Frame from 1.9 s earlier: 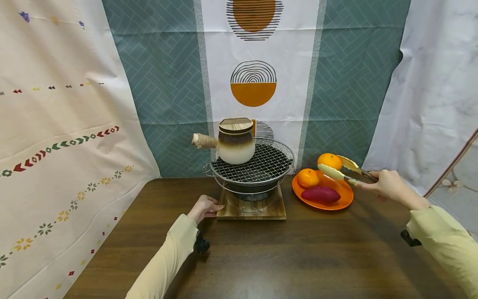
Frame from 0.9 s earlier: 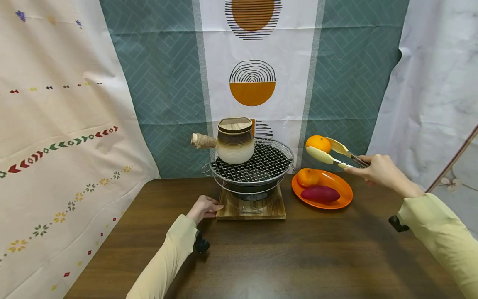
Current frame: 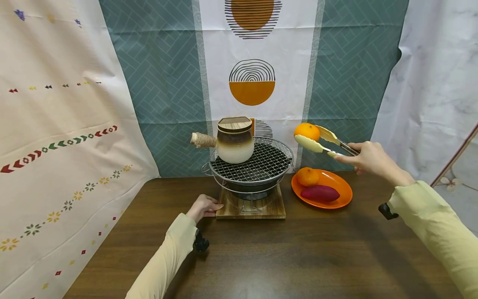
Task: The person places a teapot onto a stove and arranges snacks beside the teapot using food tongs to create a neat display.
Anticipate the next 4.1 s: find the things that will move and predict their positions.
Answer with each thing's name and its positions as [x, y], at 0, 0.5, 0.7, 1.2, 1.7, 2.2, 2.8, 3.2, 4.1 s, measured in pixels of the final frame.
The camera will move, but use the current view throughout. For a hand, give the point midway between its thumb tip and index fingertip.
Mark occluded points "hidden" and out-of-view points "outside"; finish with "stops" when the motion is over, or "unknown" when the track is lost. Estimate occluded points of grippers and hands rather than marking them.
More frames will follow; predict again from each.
metal tongs with pale yellow tips: [335, 147] [325, 145] [323, 143] [315, 144] [307, 143] [298, 143] [294, 146] stops
orange: [307, 134] [297, 132] [294, 131] [288, 133] [280, 133] [273, 134] [268, 137] stops
right hand: [338, 155] [329, 153] [325, 152] [318, 150] [310, 150] [302, 151] [299, 155] [297, 155] [294, 154]

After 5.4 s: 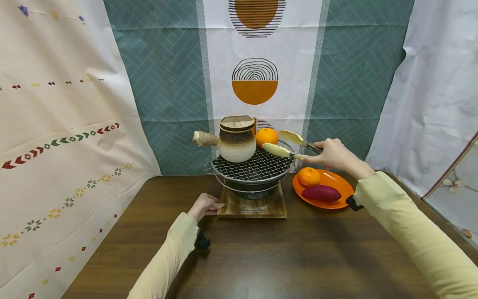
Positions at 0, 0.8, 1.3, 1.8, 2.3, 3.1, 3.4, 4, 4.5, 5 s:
metal tongs with pale yellow tips: [299, 149] [308, 147] [316, 147] [327, 148] [335, 149] [339, 157] [340, 160] [340, 166] [338, 170] [338, 176]
right hand: [304, 157] [314, 152] [322, 154] [331, 157] [339, 155] [342, 164] [340, 168] [346, 179] [345, 183] [343, 187]

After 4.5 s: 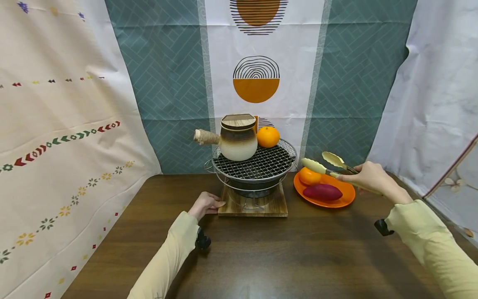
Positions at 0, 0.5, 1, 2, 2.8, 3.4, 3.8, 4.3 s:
metal tongs with pale yellow tips: [340, 169] [339, 175] [337, 179] [333, 180] [331, 180] stops
right hand: [347, 182] [345, 186] [343, 189] [338, 189] [335, 188] stops

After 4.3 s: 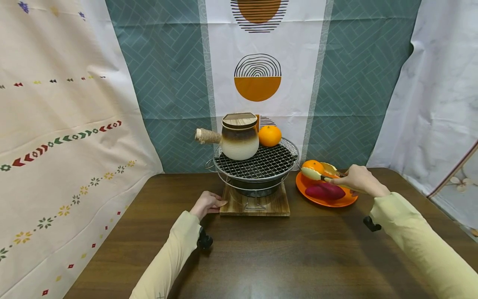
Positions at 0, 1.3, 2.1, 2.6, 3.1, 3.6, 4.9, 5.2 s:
metal tongs with pale yellow tips: [333, 176] [344, 169] [349, 161] [349, 157] [347, 154] [341, 153] [330, 155] [327, 155]
orange: [312, 170] [319, 160] [322, 150] [321, 146] [317, 141] [308, 140] [295, 143] [294, 145]
right hand: [337, 186] [347, 182] [352, 172] [353, 165] [351, 162] [347, 159] [334, 161] [332, 160]

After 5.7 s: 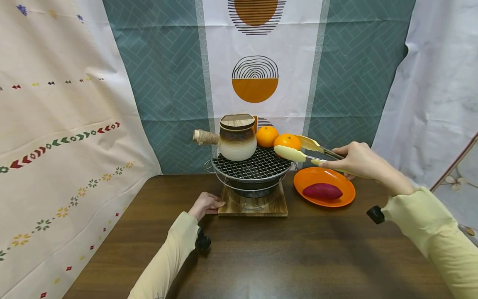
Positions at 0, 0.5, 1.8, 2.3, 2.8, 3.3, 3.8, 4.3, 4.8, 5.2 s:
metal tongs with pale yellow tips: [320, 156] [319, 156] [317, 157] [318, 155] [326, 150] [338, 148] [350, 150] [355, 159] [355, 169] [356, 174]
right hand: [324, 161] [322, 161] [320, 164] [322, 165] [330, 154] [342, 152] [352, 157] [360, 170] [359, 179] [361, 183]

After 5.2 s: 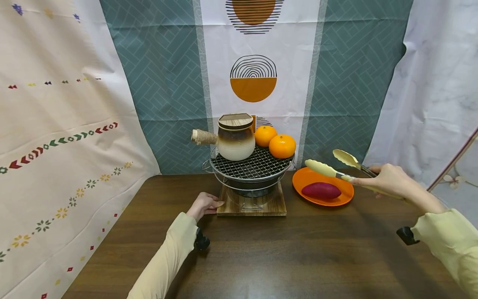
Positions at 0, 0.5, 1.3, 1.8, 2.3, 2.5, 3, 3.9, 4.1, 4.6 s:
metal tongs with pale yellow tips: [354, 173] [356, 177] [357, 185] [357, 191] [356, 194] stops
right hand: [359, 182] [362, 188] [362, 193] [362, 198] [359, 200] stops

